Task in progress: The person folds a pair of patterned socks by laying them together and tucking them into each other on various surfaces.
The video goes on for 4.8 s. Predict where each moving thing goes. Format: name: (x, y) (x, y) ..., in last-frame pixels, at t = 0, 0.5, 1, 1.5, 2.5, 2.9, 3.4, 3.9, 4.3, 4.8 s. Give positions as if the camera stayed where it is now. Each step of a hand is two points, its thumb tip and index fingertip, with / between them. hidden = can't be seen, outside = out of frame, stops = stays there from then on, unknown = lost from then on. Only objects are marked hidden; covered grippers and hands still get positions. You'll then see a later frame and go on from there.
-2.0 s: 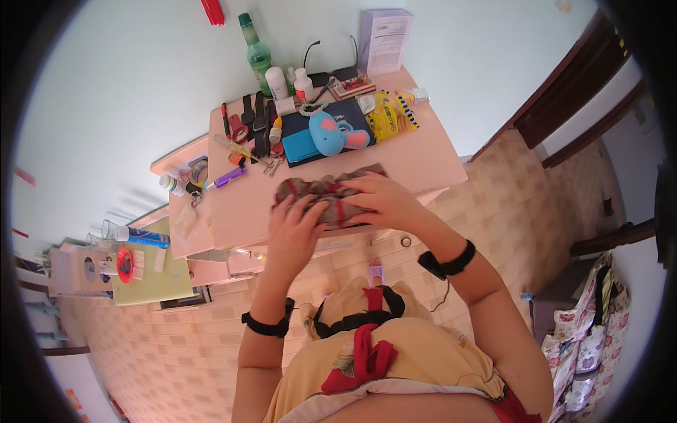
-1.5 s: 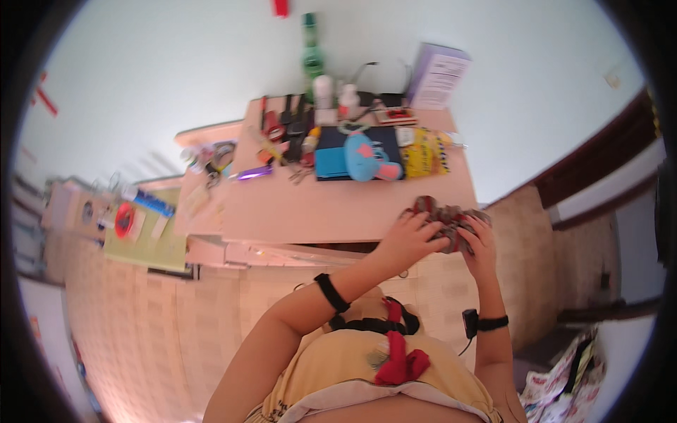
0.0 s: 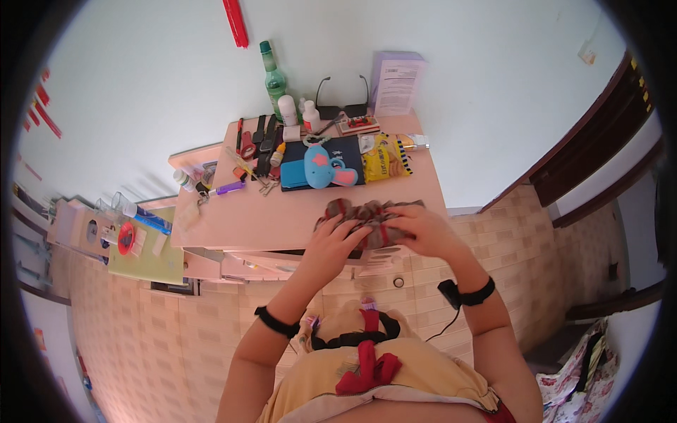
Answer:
gray and red plaid cloth: (370, 223) (375, 211) (301, 220) (258, 228) (148, 277) (172, 273) (154, 268) (156, 272) (175, 269) (161, 254)
left hand: (347, 244)/(366, 227) (351, 228)/(364, 211) (286, 238)/(293, 221) (247, 250)/(250, 233) (146, 291)/(146, 282) (168, 285)/(169, 275) (149, 275)/(152, 270) (152, 280)/(154, 274) (172, 278)/(175, 272) (158, 265)/(161, 256)
right hand: (400, 242)/(388, 223) (394, 227)/(385, 198) (324, 236)/(316, 215) (280, 242)/(272, 223) (156, 278)/(148, 272) (179, 276)/(174, 270) (159, 271)/(156, 266) (159, 277)/(155, 273) (179, 273)/(174, 270) (165, 257)/(161, 254)

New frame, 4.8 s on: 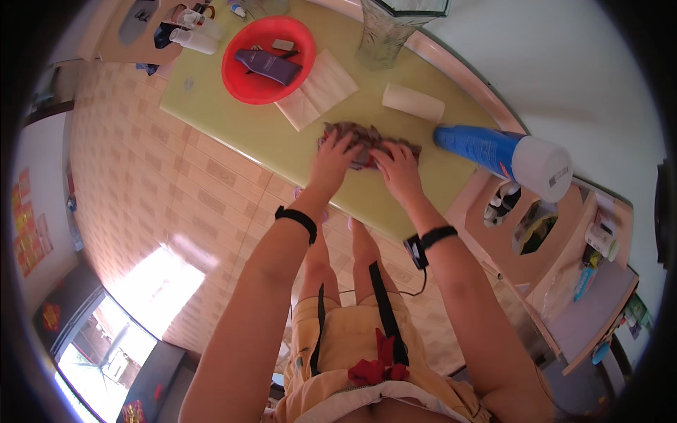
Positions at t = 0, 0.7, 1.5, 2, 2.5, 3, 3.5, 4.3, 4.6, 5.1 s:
gray and red plaid cloth: (367, 147) (363, 187) (232, 129) (85, 51) (111, 38) (110, 7) (118, 4) outside (116, 16) (119, 9)
left hand: (343, 161)/(360, 146) (342, 199)/(354, 193) (223, 144)/(229, 144) (79, 74)/(83, 56) (105, 57)/(109, 39) (107, 33)/(107, 18) (110, 32)/(114, 17) (118, 12)/outside (105, 35)/(114, 21) (110, 26)/(115, 15)
right hand: (381, 164)/(373, 151) (372, 210)/(366, 198) (238, 135)/(235, 130) (93, 54)/(85, 51) (113, 42)/(108, 39) (111, 3)/(110, 4) outside outside (119, 18)/(120, 12) (122, 8)/(123, 1)

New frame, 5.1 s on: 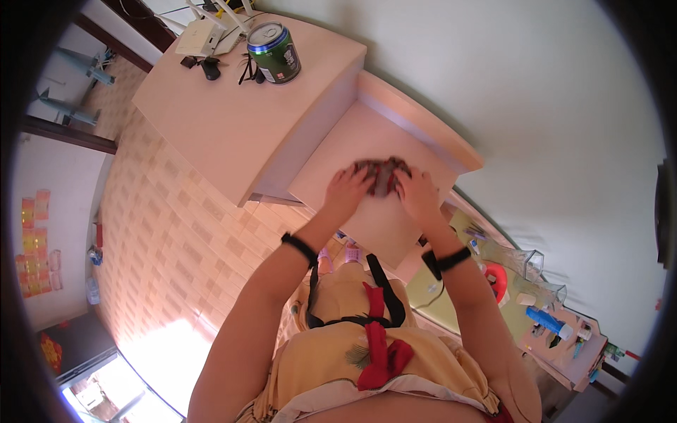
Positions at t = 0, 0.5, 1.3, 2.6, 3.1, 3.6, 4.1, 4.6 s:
gray and red plaid cloth: (383, 176) (341, 188) (445, 153) (399, 180) (354, 165) (353, 158) (405, 181) (363, 215)
left hand: (360, 188)/(370, 177) (312, 206)/(327, 190) (404, 167)/(422, 156) (366, 186)/(382, 179) (341, 215)/(346, 190) (343, 199)/(350, 176) (371, 198)/(390, 187) (332, 215)/(350, 208)
right hand: (399, 188)/(397, 173) (362, 203)/(356, 190) (469, 162)/(464, 148) (422, 202)/(417, 191) (365, 156)/(357, 152) (381, 146)/(376, 140) (433, 200)/(429, 185) (380, 249)/(382, 231)

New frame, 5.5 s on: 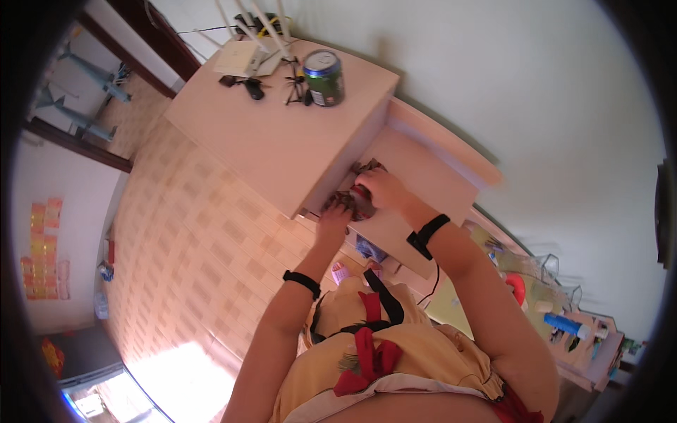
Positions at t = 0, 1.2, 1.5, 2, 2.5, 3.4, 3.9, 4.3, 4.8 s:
gray and red plaid cloth: (357, 197) (424, 202) (393, 197) (413, 197) (412, 195) (417, 191) (415, 167) (405, 237) (301, 135)
left hand: (344, 219)/(350, 208) (400, 214)/(415, 203) (463, 227)/(466, 217) (484, 249)/(468, 244) (474, 242)/(462, 240) (391, 196)/(400, 180) (399, 181)/(406, 166) (382, 249)/(390, 241) (272, 145)/(285, 133)
right hand: (371, 193)/(360, 181) (453, 205)/(450, 191) (448, 196)/(445, 192) (449, 197)/(447, 193) (449, 193)/(449, 190) (425, 209)/(431, 196) (420, 182)/(422, 170) (422, 241)/(415, 229) (328, 150)/(319, 129)

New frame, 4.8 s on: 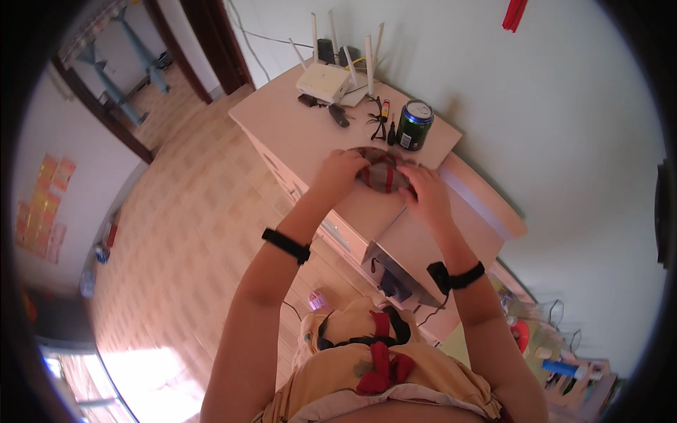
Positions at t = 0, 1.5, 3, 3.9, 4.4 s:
gray and red plaid cloth: (382, 170) (429, 182) (299, 159) (263, 118) (277, 110)
left hand: (351, 172)/(365, 165) (398, 222)/(422, 201) (273, 152)/(287, 148) (239, 129)/(251, 119) (268, 115)/(280, 103)
right hand: (403, 189)/(402, 168) (441, 185)/(452, 167) (307, 189)/(312, 163) (268, 134)/(274, 113) (262, 125)/(277, 104)

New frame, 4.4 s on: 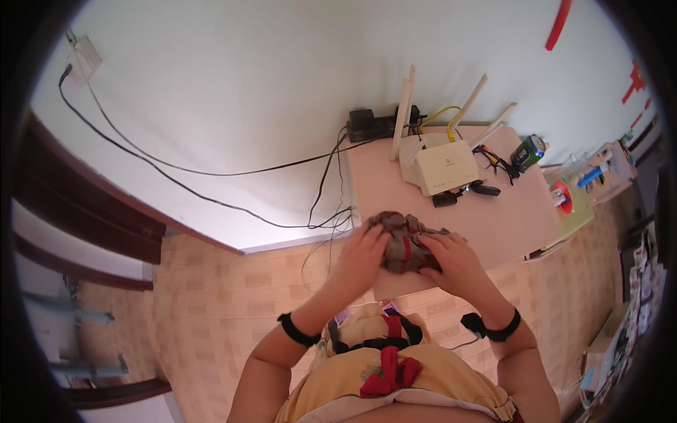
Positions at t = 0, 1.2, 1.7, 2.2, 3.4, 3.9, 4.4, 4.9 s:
gray and red plaid cloth: (407, 243) (427, 254) (392, 236) (445, 264) (444, 259) (523, 240) (550, 225) (484, 240)
left hand: (379, 258)/(385, 234) (395, 257)/(412, 248) (365, 231)/(380, 221) (427, 295)/(443, 272) (419, 289)/(431, 275) (512, 263)/(519, 254) (537, 248)/(544, 233) (461, 270)/(472, 252)
right hand: (424, 270)/(422, 238) (458, 283)/(459, 252) (394, 275)/(402, 246) (475, 279)/(473, 261) (463, 285)/(463, 271) (539, 257)/(537, 250) (564, 234)/(564, 224) (498, 260)/(498, 244)

